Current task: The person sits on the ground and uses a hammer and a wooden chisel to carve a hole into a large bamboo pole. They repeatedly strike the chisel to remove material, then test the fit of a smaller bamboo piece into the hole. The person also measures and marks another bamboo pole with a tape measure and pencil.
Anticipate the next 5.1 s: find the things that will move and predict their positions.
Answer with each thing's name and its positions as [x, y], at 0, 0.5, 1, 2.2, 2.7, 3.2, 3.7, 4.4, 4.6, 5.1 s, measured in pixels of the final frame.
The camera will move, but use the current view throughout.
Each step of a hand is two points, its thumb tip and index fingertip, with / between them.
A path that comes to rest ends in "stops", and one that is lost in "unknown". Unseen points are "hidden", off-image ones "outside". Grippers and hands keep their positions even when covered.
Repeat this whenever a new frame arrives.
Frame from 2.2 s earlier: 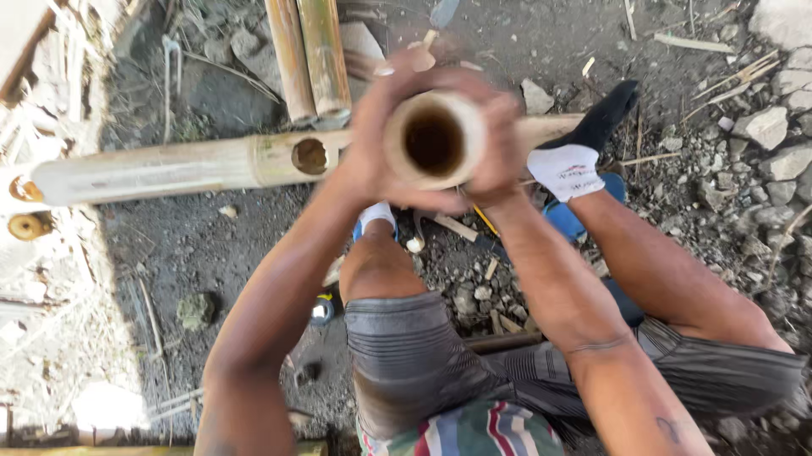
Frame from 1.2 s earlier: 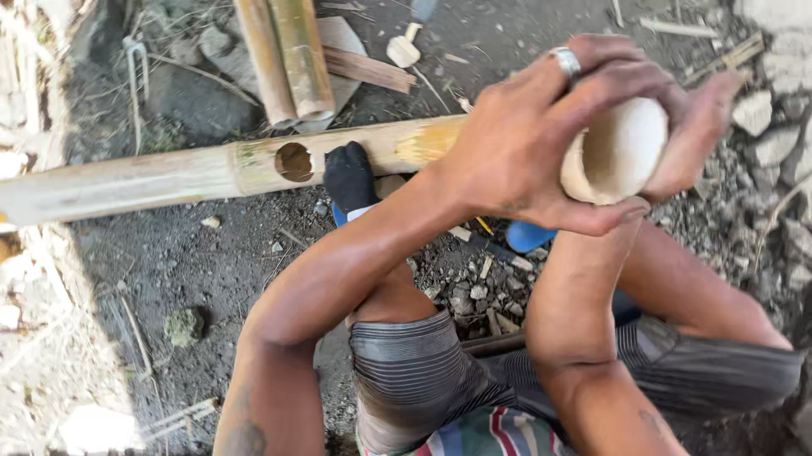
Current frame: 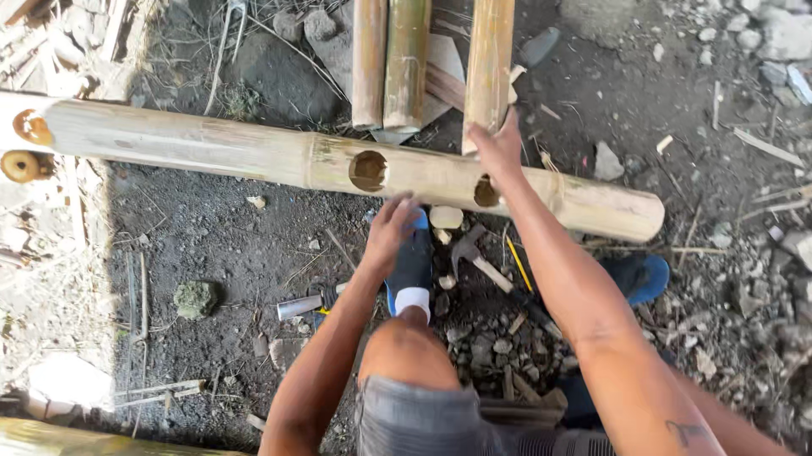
short yellowish bamboo tube: [490, 63] [468, 24] stops
long bamboo pole with carved holes: [292, 158] [244, 149] [231, 168] [159, 110] stops
long green-streaked bamboo pole: [63, 441] [63, 441] [63, 441] outside outside [108, 399] [289, 227] [437, 195] [460, 221] [624, 210]
left hand: [405, 206]/[409, 197] [327, 166]/[307, 181] [318, 169]/[305, 183] outside [291, 428]/outside [302, 293]/[301, 297] [263, 281]/[270, 273] [421, 279]/[437, 261] [328, 280]/[305, 228] [233, 236]/[237, 231]
right hand: [470, 130]/[495, 108] [619, 161]/[653, 164] [632, 182]/[620, 186] [318, 274]/[309, 273] [339, 310]/[330, 302] [341, 295]/[342, 280] [497, 129]/[490, 130] [499, 174]/[473, 158] [536, 192]/[509, 169] [656, 216]/[637, 184]

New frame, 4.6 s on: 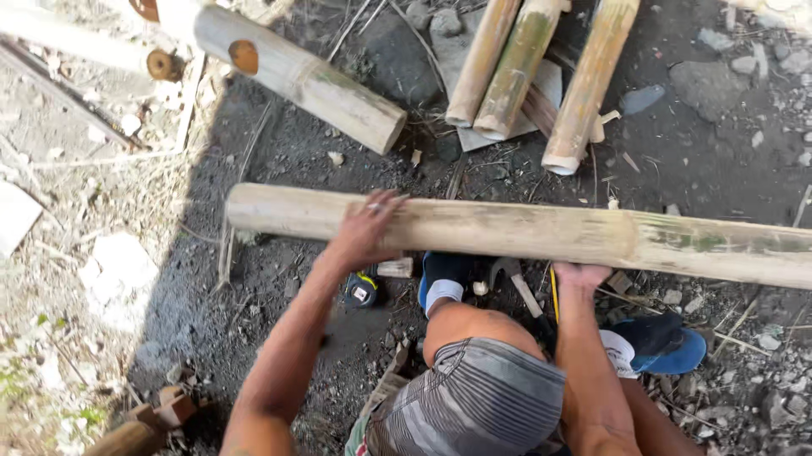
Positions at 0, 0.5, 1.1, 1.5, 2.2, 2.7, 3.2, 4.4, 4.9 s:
long green-streaked bamboo pole: [558, 234] [710, 279] outside outside outside [757, 342] [675, 261] [568, 254] [575, 225]
yellow pencil: [554, 294] [554, 294] [554, 294] [554, 294] [554, 294] [554, 294] [554, 294] hidden [543, 279]
left hand: [405, 250]/[403, 198] [334, 186]/[336, 184] [614, 341]/[612, 338] outside/[775, 377] [773, 424]/[729, 361] [659, 329]/[645, 309] [450, 207]/[491, 156] [324, 130]/[291, 140] [349, 265]/[342, 248]
right hand: [622, 243]/[602, 214] [744, 309]/[732, 271] [758, 398]/[743, 340] outside outside/[807, 384] [695, 365]/[685, 316] [680, 311]/[749, 273] [512, 270]/[539, 218] [541, 295]/[550, 289]

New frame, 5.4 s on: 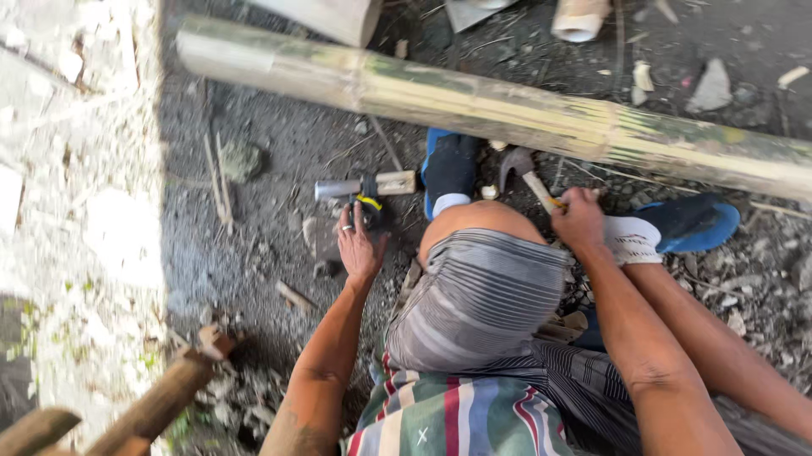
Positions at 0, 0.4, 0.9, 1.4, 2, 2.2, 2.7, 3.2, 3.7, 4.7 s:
black and yellow tape measure: [368, 213] [390, 165] [501, 134] [453, 105] [551, 128] [538, 130] [537, 131] [538, 132] [537, 135] [520, 140]
yellow pencil: [558, 204] [500, 167] [585, 121] [742, 187] outside [801, 208] outside outside [810, 172] [680, 145]
left hand: [385, 237]/[355, 204] [407, 196]/[399, 156] [538, 137]/[535, 109] [510, 100]/[490, 91] [625, 108]/[602, 100] [611, 104]/[581, 91] [607, 98]/[574, 94] [609, 100]/[574, 93] [606, 101]/[572, 97] [576, 100]/[543, 96]
right hand: [559, 208]/[567, 202] [486, 177]/[484, 164] [538, 139]/[541, 123] [745, 156]/[730, 160] outside outside outside/[810, 146] [772, 153]/[778, 157] [759, 155]/[768, 162] [641, 127]/[654, 128]

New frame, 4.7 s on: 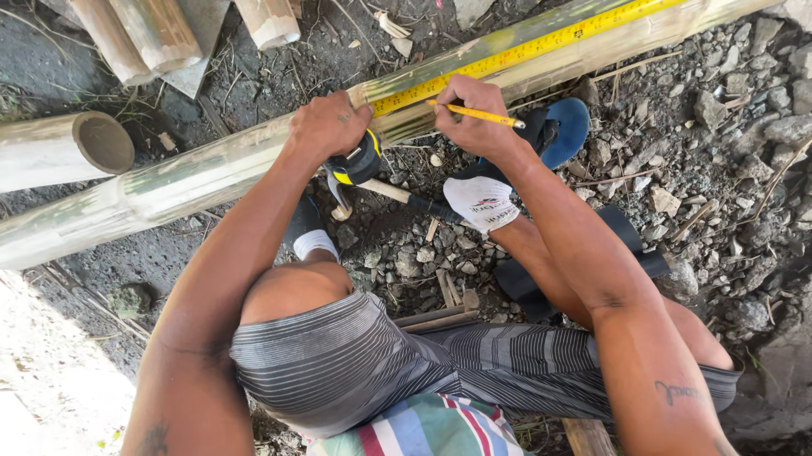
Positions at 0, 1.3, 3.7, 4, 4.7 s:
black and yellow tape measure: [357, 158] [363, 156] hidden hidden [156, 235]
yellow pencil: [477, 114] [481, 113] [179, 196] [184, 189] [218, 211]
right hand: [437, 107]/[447, 104] [438, 114]/[446, 117] [157, 198]/[158, 195] [165, 195]/[168, 192] [199, 216]/[207, 215]

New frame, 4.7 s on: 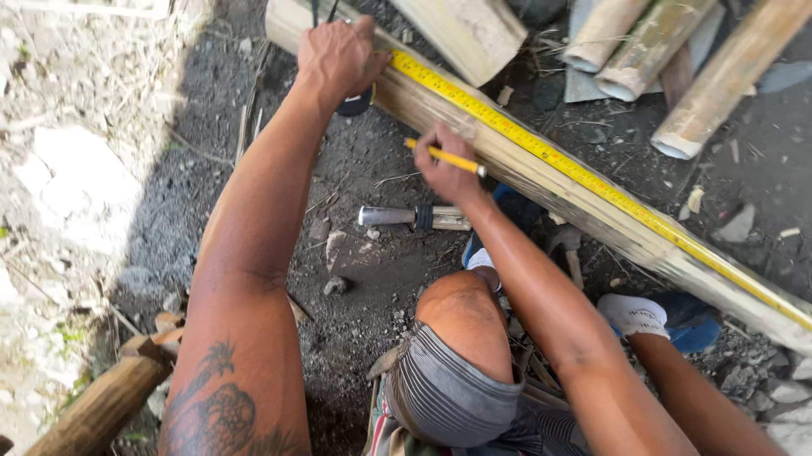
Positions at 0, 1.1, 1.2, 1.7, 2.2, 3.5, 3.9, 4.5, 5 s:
long green-streaked bamboo pole: [584, 193] [577, 210] [569, 210] [574, 226] [657, 279] [681, 265] [688, 266] stops
yellow pencil: [445, 157] [579, 235] [578, 222] [588, 233] [668, 279] [595, 266] [596, 266] [625, 246] [628, 239]
left hand: [385, 52]/[359, 35] [393, 235]/[382, 226] [394, 237]/[384, 222] [345, 162]/[352, 105] [398, 149]/[410, 65] [496, 198]/[531, 131] [497, 195]/[533, 129] [494, 196]/[526, 128] [500, 196]/[537, 136]
right hand: [424, 140]/[430, 147] [558, 240]/[591, 213] [558, 237]/[591, 195] [566, 258]/[596, 206] [640, 304]/[671, 256] [588, 237]/[597, 241] [589, 238]/[598, 243] [612, 220]/[619, 229] [613, 217]/[619, 224]

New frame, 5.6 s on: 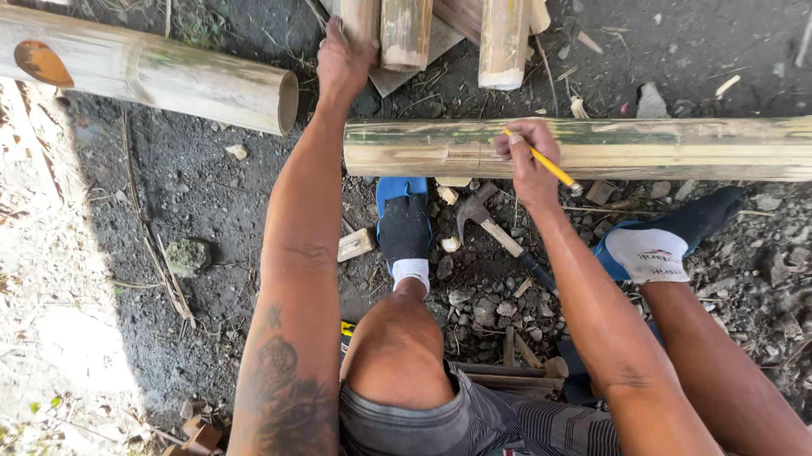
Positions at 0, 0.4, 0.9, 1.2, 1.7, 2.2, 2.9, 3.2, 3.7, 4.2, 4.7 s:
yellow pencil: [543, 161] [470, 167] [556, 241] [586, 248] [500, 197] hidden hidden hidden hidden hidden hidden
short tan bamboo tube with orange band: [359, 23] [396, 80] [431, 107] [425, 159] [465, 159] [592, 176] [557, 150] [551, 149] [565, 154] [569, 143] [566, 145]
left hand: [372, 39]/[333, 11] [411, 157]/[395, 142] [382, 131]/[422, 53] [403, 234]/[449, 98] [503, 170]/[485, 108] [539, 237]/[520, 120] [517, 234]/[515, 143] [517, 229]/[520, 150] [530, 226]/[540, 162] [539, 222]/[548, 158] [537, 225]/[548, 165]
right hand: [515, 138]/[511, 135] [445, 160]/[430, 151] [513, 248]/[549, 185] [552, 278]/[523, 209] [467, 204]/[473, 152] [495, 157]/[504, 135] [492, 148]/[500, 130] [493, 146]/[501, 129] [495, 144]/[502, 129] stops

